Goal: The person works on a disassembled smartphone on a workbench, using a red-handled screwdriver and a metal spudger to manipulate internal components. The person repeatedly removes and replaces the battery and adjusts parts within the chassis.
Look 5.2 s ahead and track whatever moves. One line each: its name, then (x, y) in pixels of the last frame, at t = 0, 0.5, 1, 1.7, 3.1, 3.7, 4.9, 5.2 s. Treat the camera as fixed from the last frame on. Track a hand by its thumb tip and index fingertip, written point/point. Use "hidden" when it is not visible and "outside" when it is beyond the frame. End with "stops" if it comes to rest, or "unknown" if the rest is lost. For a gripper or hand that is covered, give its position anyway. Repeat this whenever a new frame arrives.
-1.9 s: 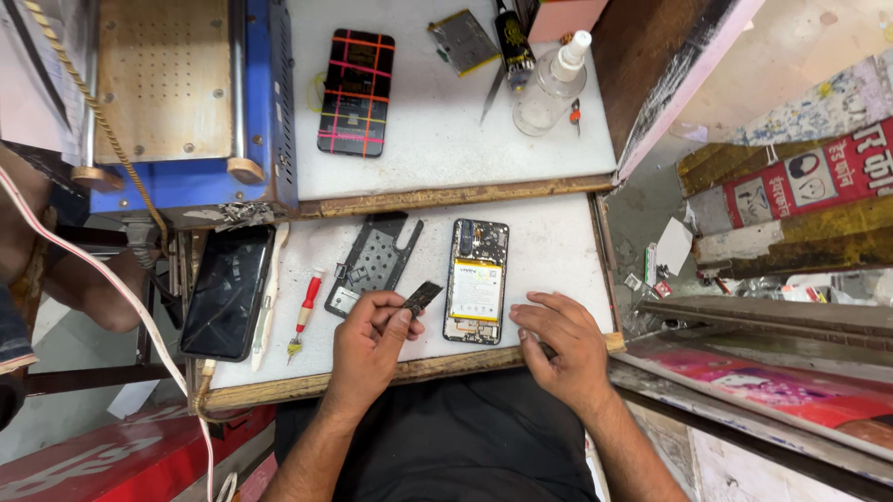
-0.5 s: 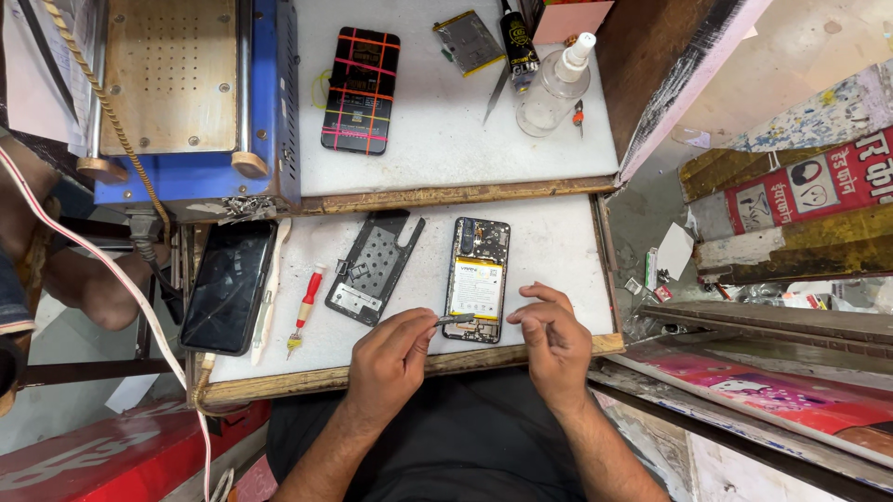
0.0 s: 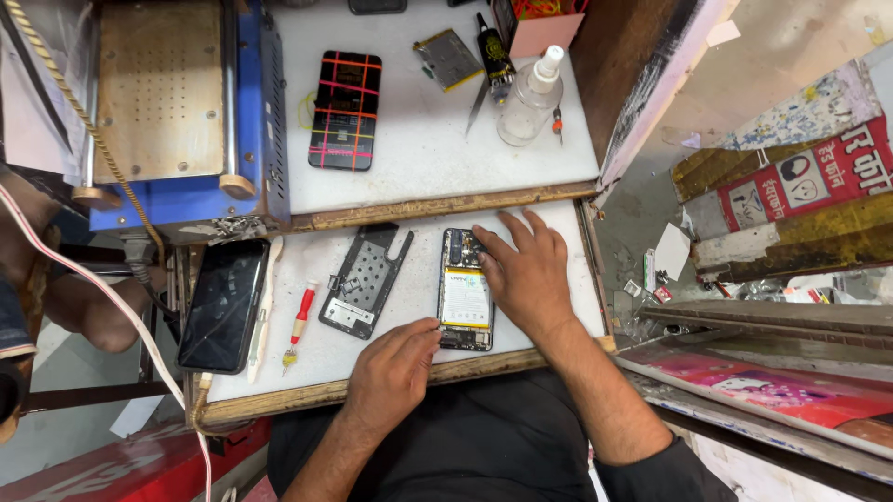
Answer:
opened smartphone with exposed battery: (467, 289) (465, 292) (473, 305) (475, 314) (463, 297) (466, 292) (471, 298) (473, 296)
small black speaker cover piece: (456, 337) (452, 340) (417, 292) (469, 258) hidden hidden (469, 335) (470, 336)
left hand: (434, 348)/(435, 333) (430, 348)/(433, 334) (403, 318)/(414, 299) (468, 303)/(463, 287) (437, 337)/(440, 324) (446, 332)/(447, 322) stops
right hand: (486, 260)/(480, 229) (481, 262)/(478, 236) (495, 282)/(519, 247) (481, 299)/(479, 282) (474, 291)/(495, 241) (475, 335)/(471, 312) (492, 342)/(491, 331) (489, 341)/(487, 328)

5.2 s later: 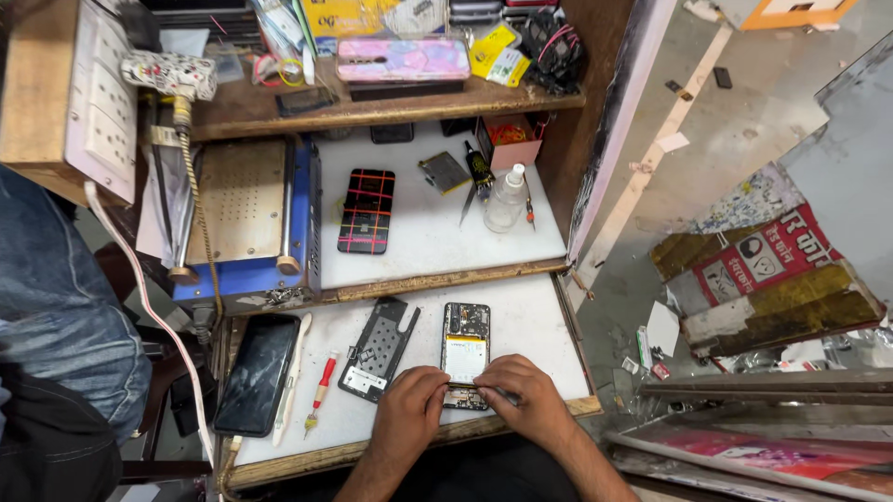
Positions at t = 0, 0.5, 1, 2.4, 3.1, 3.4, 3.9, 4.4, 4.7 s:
opened smartphone with exposed battery: (466, 354) (464, 348) (463, 351) (465, 312) (473, 312) (474, 314) (457, 314) (459, 312) (472, 333)
small black speaker cover piece: (462, 386) (459, 389) (457, 392) (462, 361) (465, 359) (466, 359) (459, 360) (457, 357) (441, 368)
left hand: (443, 388)/(443, 378) (450, 402)/(445, 387) (443, 402)/(445, 387) (445, 357)/(448, 341) (446, 357)/(453, 340) (446, 359)/(450, 345) (442, 356)/(443, 345) (440, 357)/(444, 343) (430, 349)/(433, 331)
right hand: (481, 395)/(478, 382) (476, 406)/(473, 393) (478, 408)/(471, 390) (484, 360)/(471, 343) (486, 356)/(480, 339) (486, 357)/(479, 339) (482, 358)/(464, 342) (479, 354)/(470, 331) (512, 339)/(527, 302)

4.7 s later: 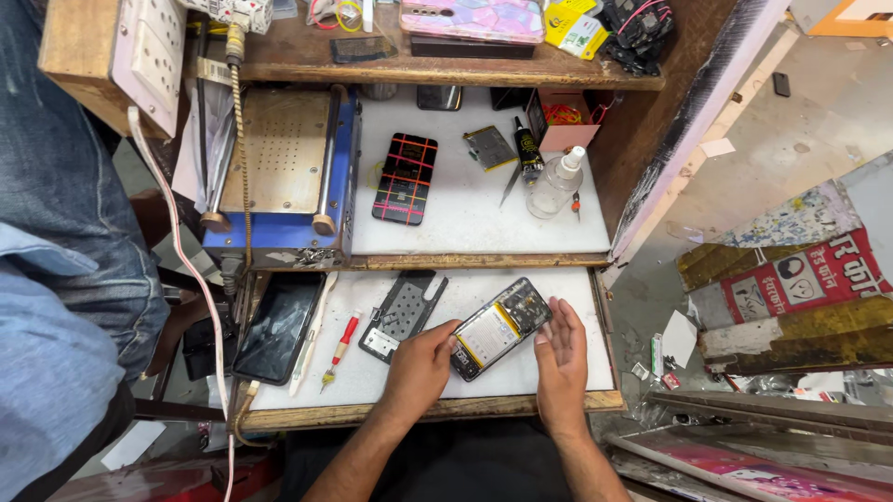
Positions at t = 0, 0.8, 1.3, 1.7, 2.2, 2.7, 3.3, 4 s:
red-handled screwdriver: (340, 350) (343, 330) (337, 323) (333, 322) (397, 332) (399, 330) (405, 334) (409, 336)
left hand: (454, 340)/(457, 321) (341, 350)/(327, 332) (344, 329)/(308, 301) (344, 329)/(307, 303) (408, 334)/(368, 302) (412, 334)/(372, 301) (417, 340)/(382, 309) (420, 344)/(390, 316)
right hand: (540, 338)/(559, 302) (478, 363)/(471, 351) (478, 362)/(473, 351) (480, 362)/(473, 351) (465, 375)/(456, 358) stops

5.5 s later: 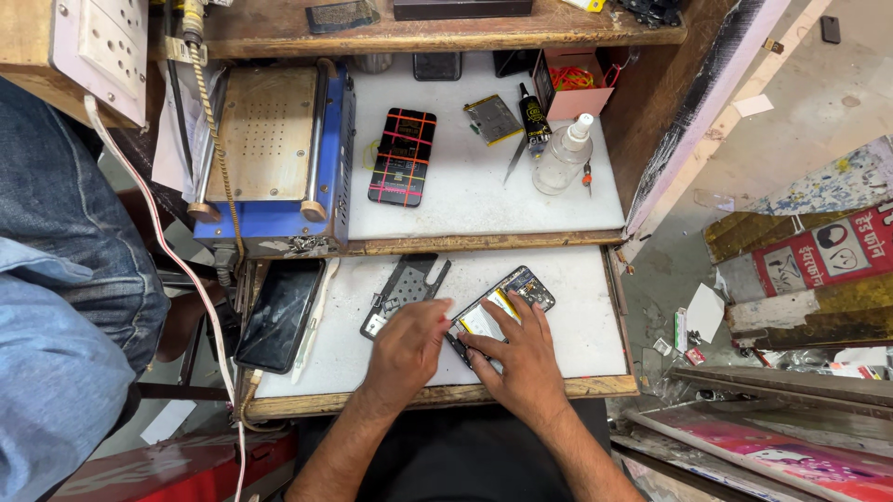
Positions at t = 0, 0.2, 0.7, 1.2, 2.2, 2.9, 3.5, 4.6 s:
red-handled screwdriver: (445, 332) hidden hidden hidden hidden hidden hidden (383, 331)
left hand: (451, 323)/(451, 300) (458, 332)/(468, 311) (450, 327)/(462, 301) (448, 334)/(459, 309) (452, 328)/(462, 302) (451, 328)/(461, 305) (445, 329)/(454, 300) (393, 333)/(359, 303)

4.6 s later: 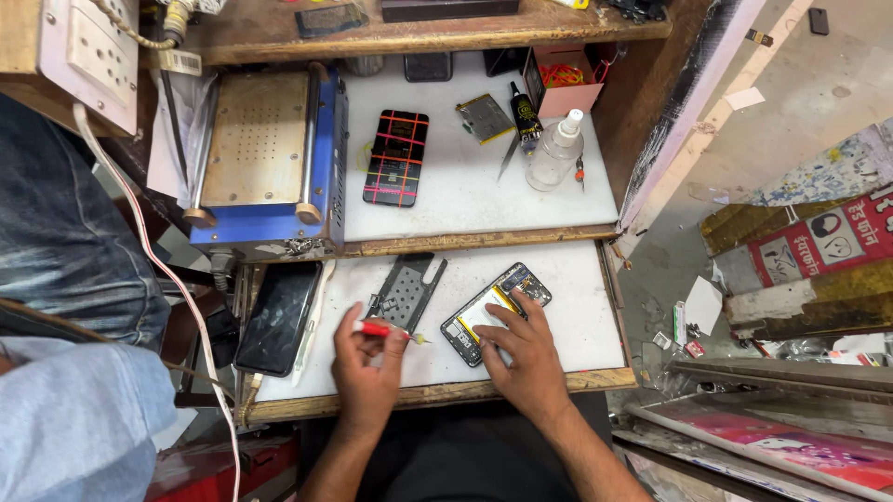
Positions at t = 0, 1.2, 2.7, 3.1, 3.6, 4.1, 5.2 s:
red-handled screwdriver: (385, 332) (436, 345) hidden hidden hidden hidden hidden
left hand: (395, 334)/(360, 304) (446, 350)/(418, 318) (470, 361)/(469, 339) (465, 356)/(485, 325) (465, 350)/(478, 321) (467, 347)/(479, 323) (470, 357)/(482, 331)
right hand: (485, 344)/(478, 330) (478, 359)/(479, 351) (496, 345)/(482, 324) (496, 347)/(484, 326) (499, 346)/(485, 326) (491, 350)/(482, 328) (480, 359)/(475, 339)

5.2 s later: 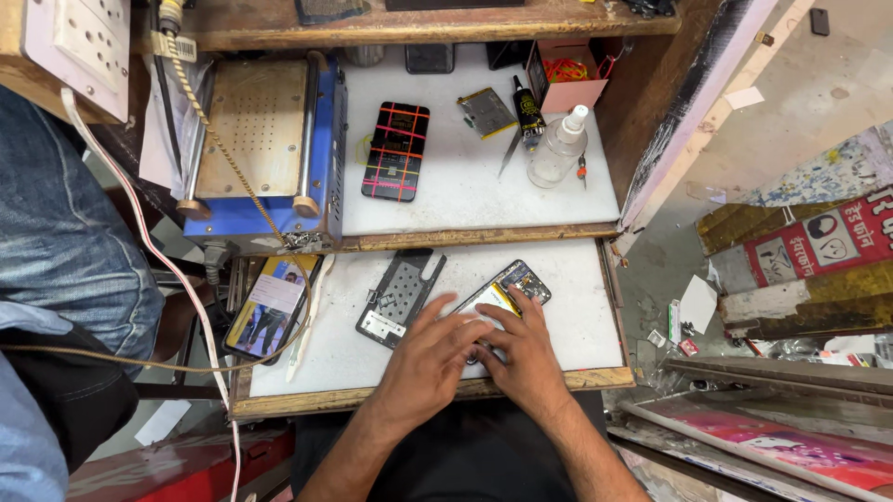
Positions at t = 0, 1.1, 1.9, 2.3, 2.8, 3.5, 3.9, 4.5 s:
red-handled screwdriver: hidden hidden hidden (372, 289) (352, 279) (433, 328) (433, 336) (430, 342)
left hand: (468, 351)/(482, 326) (464, 346)/(484, 323) (466, 348)/(490, 322) (388, 289)/(353, 259) (363, 279)/(324, 248) (447, 334)/(413, 292) (449, 345)/(418, 301) (444, 351)/(415, 307)
right hand: (477, 354)/(473, 334) (476, 351)/(474, 334) (477, 351)/(474, 331) (485, 340)/(480, 325) (495, 335)/(486, 321) (503, 336)/(489, 322) stops

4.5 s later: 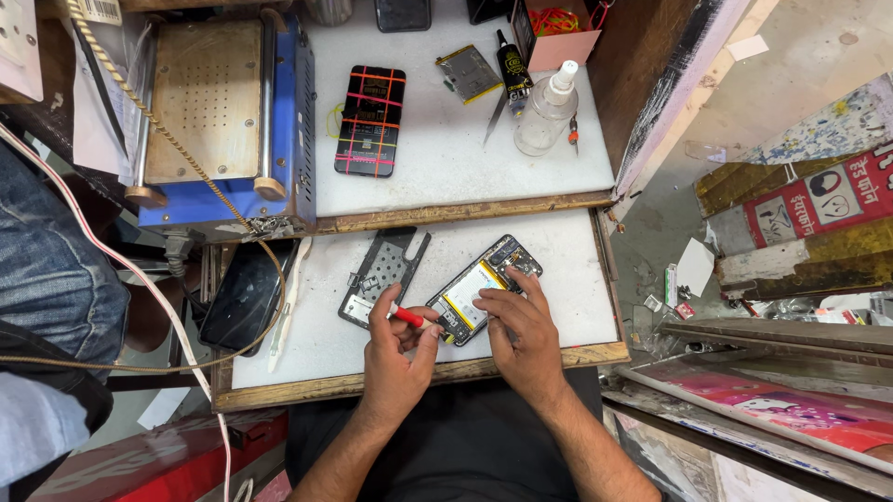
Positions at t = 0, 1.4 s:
left hand: (432, 331)/(399, 288) (461, 352)/(485, 328)
right hand: (494, 318)/(476, 306) outside

